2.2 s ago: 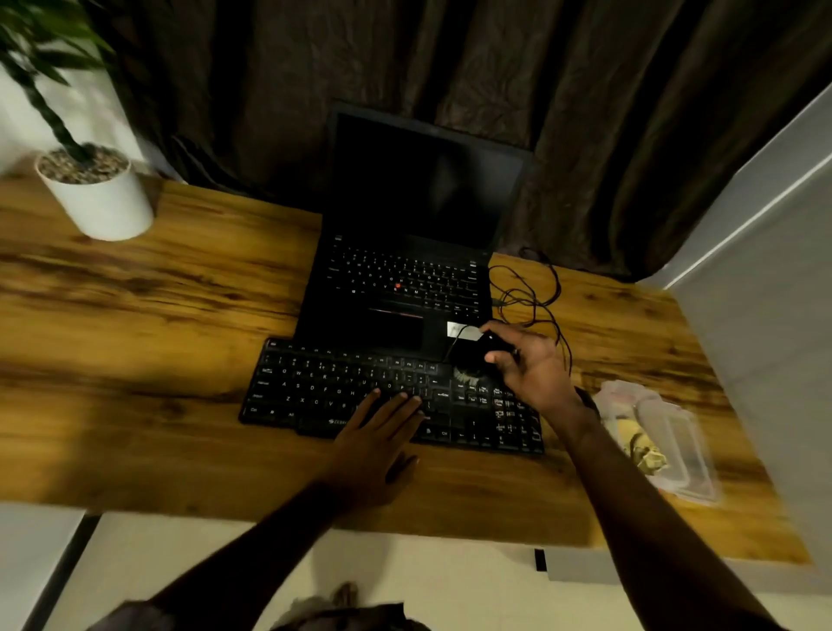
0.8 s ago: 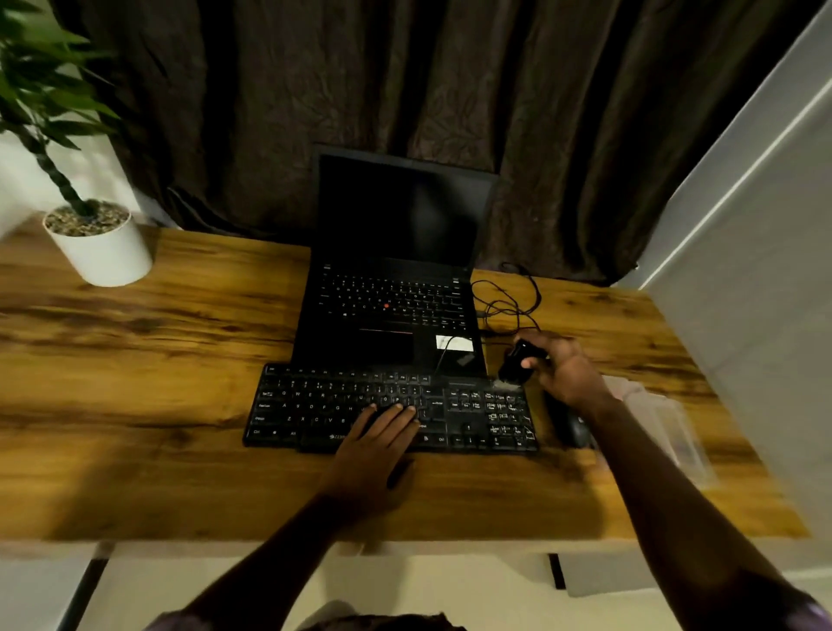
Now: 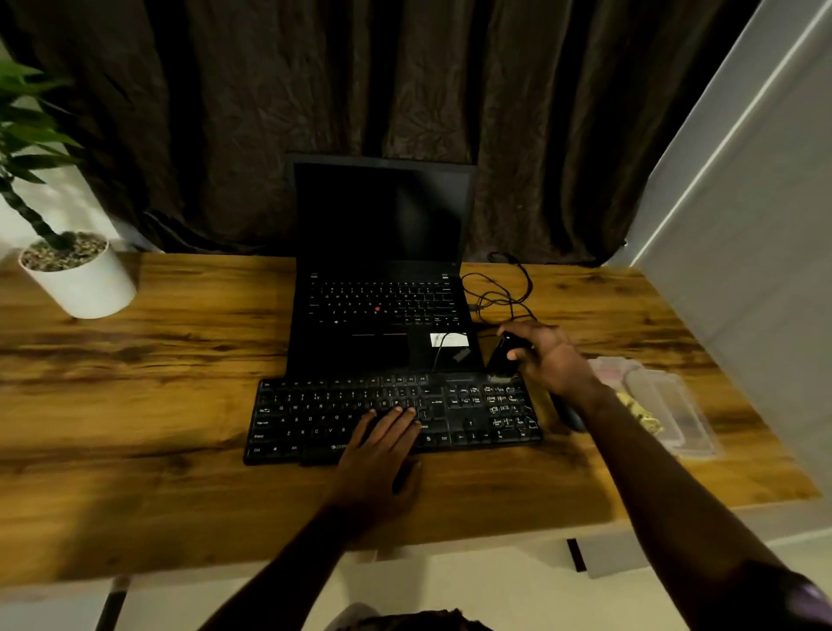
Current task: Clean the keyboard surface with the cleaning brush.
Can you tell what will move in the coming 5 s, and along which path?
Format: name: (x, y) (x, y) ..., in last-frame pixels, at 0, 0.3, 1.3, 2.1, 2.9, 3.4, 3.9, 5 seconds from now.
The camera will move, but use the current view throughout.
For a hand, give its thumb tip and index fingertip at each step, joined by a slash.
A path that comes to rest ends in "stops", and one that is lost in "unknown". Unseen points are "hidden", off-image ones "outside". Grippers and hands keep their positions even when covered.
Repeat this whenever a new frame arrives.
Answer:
black cleaning brush: (507, 356) (532, 355) (529, 351) (488, 360) (485, 363) (491, 366) (511, 370) (534, 371)
right hand: (516, 357)/(501, 331) (543, 358)/(528, 332) (527, 358)/(530, 336) (489, 370)/(485, 343) (488, 374)/(487, 351) (495, 377)/(496, 351) (511, 384)/(517, 355) (537, 380)/(551, 351)

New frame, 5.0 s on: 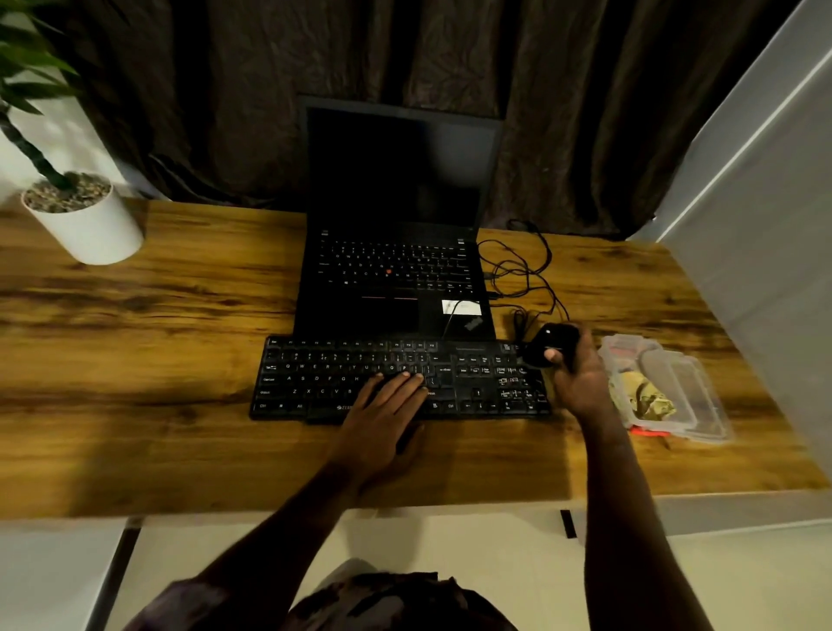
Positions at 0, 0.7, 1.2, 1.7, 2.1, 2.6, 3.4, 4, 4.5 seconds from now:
black cleaning brush: (549, 345) (534, 343) (533, 336) (493, 337) (473, 341) (486, 345) (514, 346) (540, 347) (537, 349)
right hand: (551, 353)/(568, 325) (534, 350)/(548, 324) (538, 349)/(544, 317) (497, 345)/(499, 319) (476, 353)/(475, 323) (496, 361)/(493, 326) (515, 357)/(519, 326) (538, 357)/(546, 328) (537, 362)/(542, 332)

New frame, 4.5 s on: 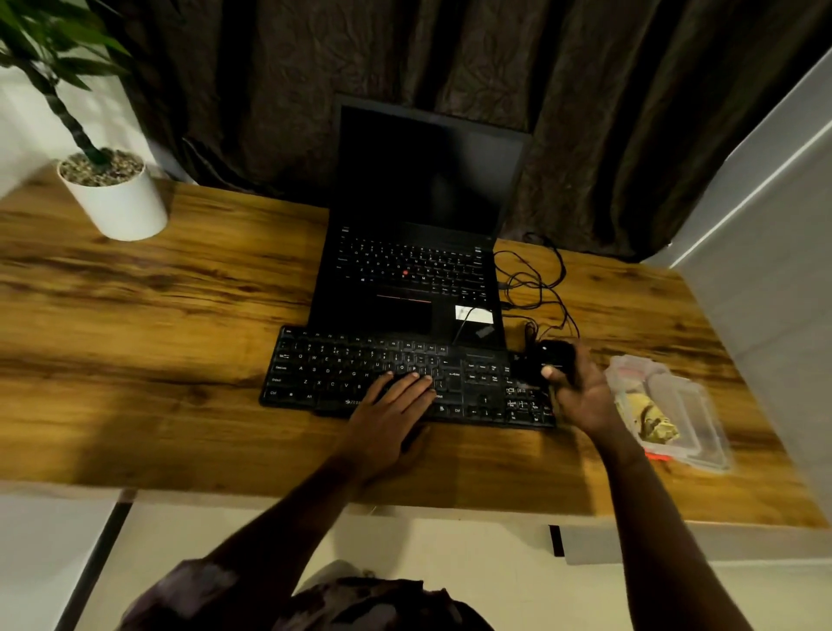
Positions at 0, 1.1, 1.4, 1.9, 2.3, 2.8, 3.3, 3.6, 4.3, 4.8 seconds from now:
black cleaning brush: (547, 362) (550, 375) (568, 377) (563, 376) (530, 370) (525, 371) (555, 377) (560, 379) (580, 393) (557, 386)
right hand: (546, 375)/(553, 346) (550, 385)/(567, 356) (568, 388)/(582, 359) (565, 391)/(575, 355) (534, 382)/(542, 357) (528, 385)/(535, 359) (551, 387)/(575, 358) (557, 393)/(572, 362) (576, 403)/(593, 377) (549, 397)/(567, 368)

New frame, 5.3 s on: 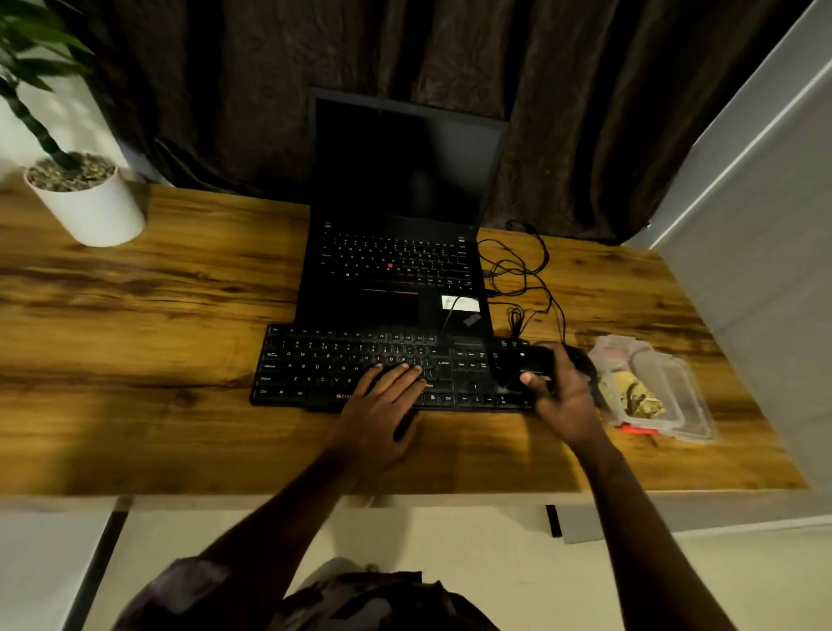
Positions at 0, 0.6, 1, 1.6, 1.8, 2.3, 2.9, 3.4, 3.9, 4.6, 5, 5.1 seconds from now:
black cleaning brush: (524, 366) (533, 366) (518, 370) (522, 371) (536, 373) (510, 380) (507, 373) (546, 362) (492, 338) (290, 321) (298, 339) (315, 341)
left hand: (420, 413)/(421, 379) (420, 414)/(420, 379) (421, 414)/(420, 380) (420, 414)/(421, 379) (420, 414)/(420, 379) (419, 415)/(420, 380) (419, 413)/(420, 380) (388, 390)/(377, 363) (280, 389)/(266, 365) (256, 394)/(250, 356) (251, 396)/(243, 355) (251, 398)/(251, 357)
right hand: (521, 381)/(538, 351) (531, 380)/(549, 344) (518, 385)/(531, 352) (526, 395)/(541, 352) (536, 393)/(552, 354) (512, 399)/(520, 364) (501, 379)/(515, 356) (540, 368)/(553, 351) (493, 346)/(497, 325) (287, 329)/(287, 305) (296, 346)/(295, 319) (317, 348)/(316, 319)

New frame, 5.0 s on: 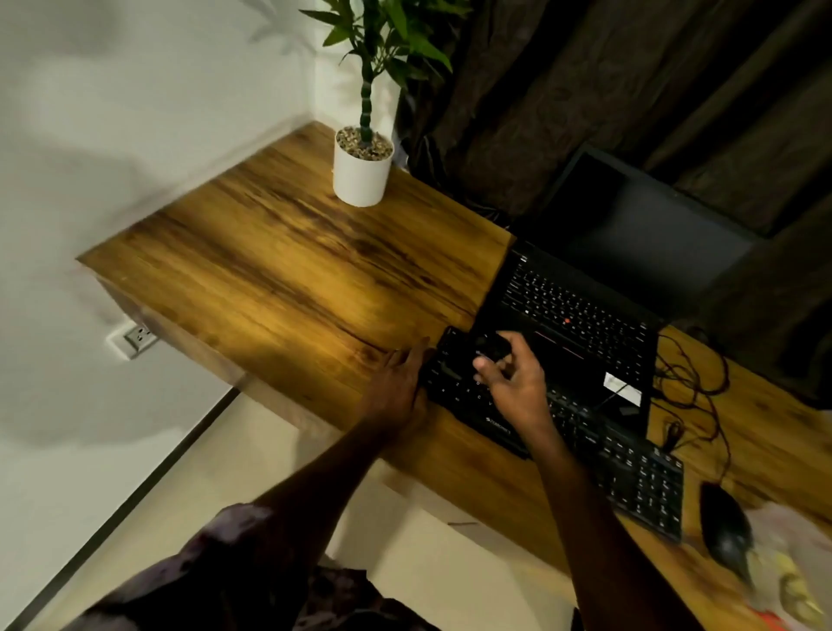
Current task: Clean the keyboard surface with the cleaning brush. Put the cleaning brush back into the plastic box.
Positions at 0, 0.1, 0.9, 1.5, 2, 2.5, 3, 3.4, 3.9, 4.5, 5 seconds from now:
black cleaning brush: (482, 355) (497, 365) (498, 378) (576, 443) (476, 374) (593, 428) (641, 460) (666, 508) (712, 554) (709, 580) (698, 603)
left hand: (423, 383)/(425, 343) (424, 385)/(430, 348) (415, 392)/(430, 348) (414, 395)/(430, 350) (412, 395)/(432, 350) (441, 391)/(453, 358) (598, 451)/(604, 443) (679, 500)/(670, 487) (730, 554)/(723, 529) (745, 571)/(730, 542) (708, 599)/(715, 569)
right hand: (479, 361)/(488, 338) (496, 371)/(507, 346) (493, 388)/(499, 356) (571, 460)/(582, 431) (470, 383)/(482, 356) (591, 428)/(611, 427) (656, 472)/(671, 471) (692, 521)/(677, 505) (751, 556)/(716, 543) (749, 591)/(738, 577) (753, 613)/(728, 601)

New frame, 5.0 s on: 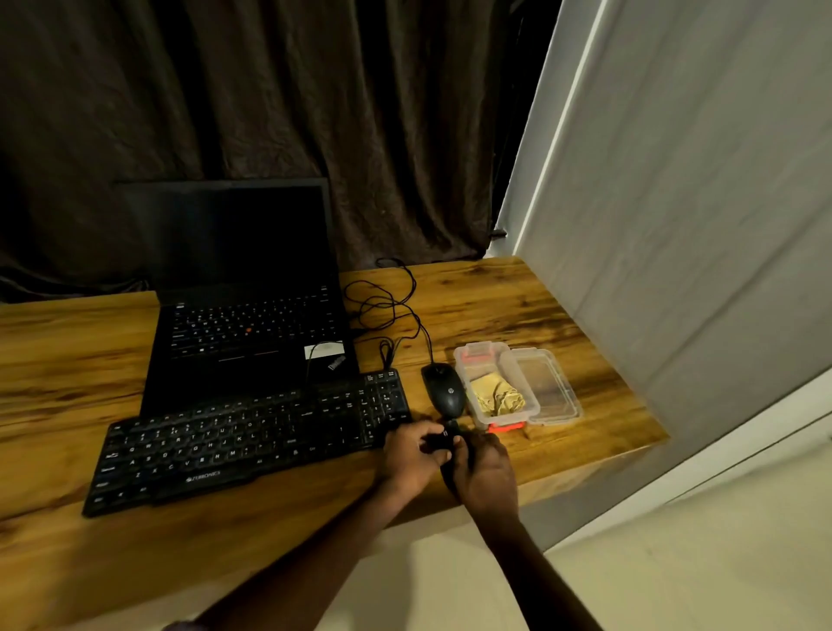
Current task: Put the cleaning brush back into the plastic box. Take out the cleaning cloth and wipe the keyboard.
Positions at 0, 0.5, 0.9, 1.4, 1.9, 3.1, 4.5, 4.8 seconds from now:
yellow cleaning cloth: (497, 396) (497, 396) (484, 392) (486, 391) (467, 336) (200, 389) (117, 420) (137, 418)
left hand: (448, 453)/(444, 427) (448, 426)/(454, 409) (478, 452)/(488, 404) (479, 441)/(489, 402) (467, 355)/(439, 341) (154, 390)/(156, 384) (94, 522)/(109, 413) (119, 517)/(116, 412)
right hand: (462, 440)/(458, 443) (492, 397)/(492, 381) (480, 396)/(479, 373) (486, 387)/(486, 367) (463, 327)/(477, 322) (198, 387)/(200, 372) (125, 423)/(98, 421) (144, 413)/(117, 416)

